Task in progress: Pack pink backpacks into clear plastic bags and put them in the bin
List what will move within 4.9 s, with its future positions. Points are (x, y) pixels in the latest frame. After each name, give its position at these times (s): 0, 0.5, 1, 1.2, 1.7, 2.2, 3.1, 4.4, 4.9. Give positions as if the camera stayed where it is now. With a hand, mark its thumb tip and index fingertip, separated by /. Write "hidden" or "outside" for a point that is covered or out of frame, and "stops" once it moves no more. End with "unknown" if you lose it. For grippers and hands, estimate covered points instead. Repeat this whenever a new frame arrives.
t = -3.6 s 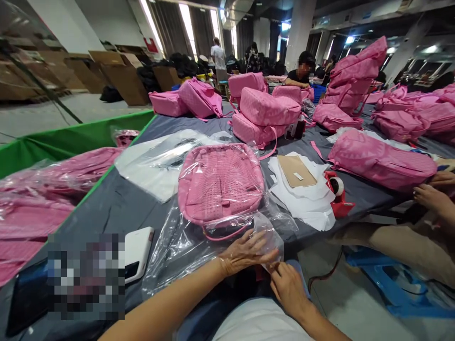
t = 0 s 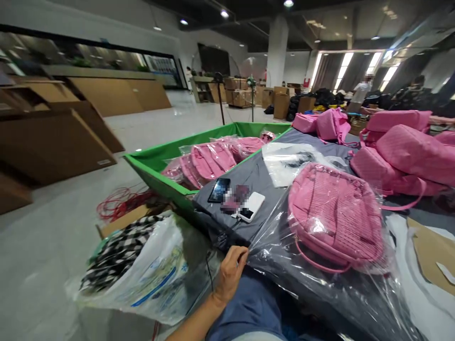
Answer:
clear plastic bag: (327, 237) (330, 238) (326, 244) (322, 241) (326, 248) (323, 242) (323, 228) (323, 226) (326, 223)
left hand: (245, 253)/(248, 252) (228, 208)/(232, 199) (271, 241)/(268, 241) (271, 242)/(263, 242) (272, 242)/(265, 246) (262, 238)/(256, 239) (258, 227)/(259, 232) (312, 231)/(304, 237) (316, 232)/(304, 238)

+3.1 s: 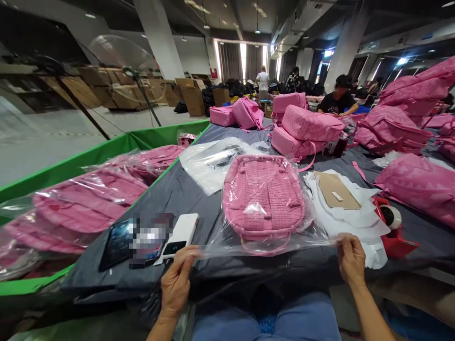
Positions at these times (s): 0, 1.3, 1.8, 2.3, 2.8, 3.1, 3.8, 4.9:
clear plastic bag: (263, 210) (265, 206) (265, 204) (260, 205) (262, 204) (265, 207) (264, 204) (268, 203)
left hand: (192, 255)/(199, 256) (251, 221)/(247, 231) (254, 221)/(247, 232) (253, 225)/(247, 225) (254, 223)/(245, 233) (254, 222)/(245, 231) (252, 219)/(245, 229) (238, 219)/(237, 220)

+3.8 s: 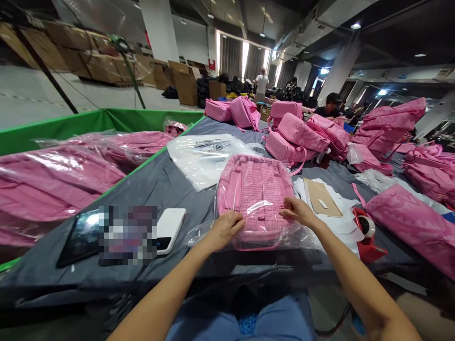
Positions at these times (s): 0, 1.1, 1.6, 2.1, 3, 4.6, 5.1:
pink backpack: (255, 197) (255, 197) (255, 197) (255, 197) (255, 197) (265, 202) (273, 175)
clear plastic bag: (255, 207) (259, 205) (259, 206) (255, 206) (259, 208) (263, 209) (275, 173)
left hand: (245, 221)/(237, 230) (231, 219)/(229, 221) (231, 218)/(228, 219) (230, 219)/(231, 216) (231, 219)/(231, 216) unknown
right hand: (278, 211)/(288, 211) (320, 227)/(321, 230) unknown

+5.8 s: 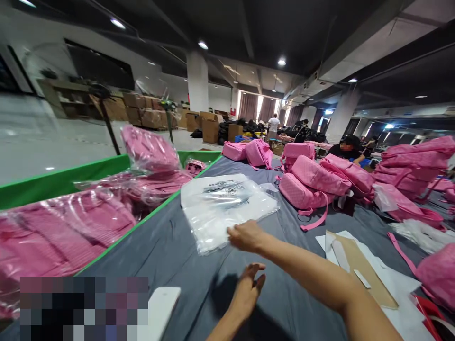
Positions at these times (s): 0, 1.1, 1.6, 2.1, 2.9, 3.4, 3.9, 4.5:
pink backpack: (320, 176) hidden hidden (281, 312) (267, 313) (270, 300) (263, 306) (261, 330)
left hand: (264, 273)/(268, 268) (282, 277)/(280, 261) unknown

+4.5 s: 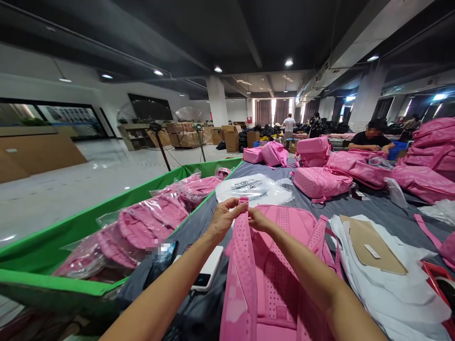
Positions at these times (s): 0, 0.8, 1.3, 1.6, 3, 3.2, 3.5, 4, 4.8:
pink backpack: (277, 279) (285, 271) (284, 266) (281, 264) (282, 274) (283, 277) (293, 273) (288, 272) (281, 304)
left hand: (249, 204)/(246, 203) (271, 207)/(267, 208) (307, 227)/(312, 227) (310, 231)/(316, 225) unknown
right hand: (240, 220)/(236, 216) (307, 260)/(308, 258) (311, 212)/(317, 211) (313, 213)/(317, 213) (287, 203)/(295, 204) (285, 210)/(292, 210) (298, 211)/(301, 207) (292, 213)/(295, 206) (295, 241)/(293, 231)

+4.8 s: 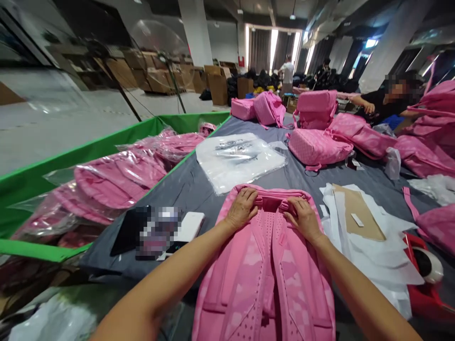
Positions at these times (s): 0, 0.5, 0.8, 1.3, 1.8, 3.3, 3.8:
pink backpack: (264, 270) (270, 263) (267, 247) (270, 242) (268, 247) (271, 238) (265, 229)
left hand: (254, 207)/(260, 197) (266, 197)/(262, 187) (276, 205)/(267, 183) (275, 205)/(277, 193) (273, 195)/(275, 191) (274, 196)/(276, 188) (279, 230)/(280, 236)
right hand: (285, 212)/(284, 202) (275, 196)/(280, 188) (283, 192)/(280, 186) (293, 196)/(288, 189) (284, 191)/(282, 186) (255, 200)/(249, 190) (260, 223)/(257, 212)

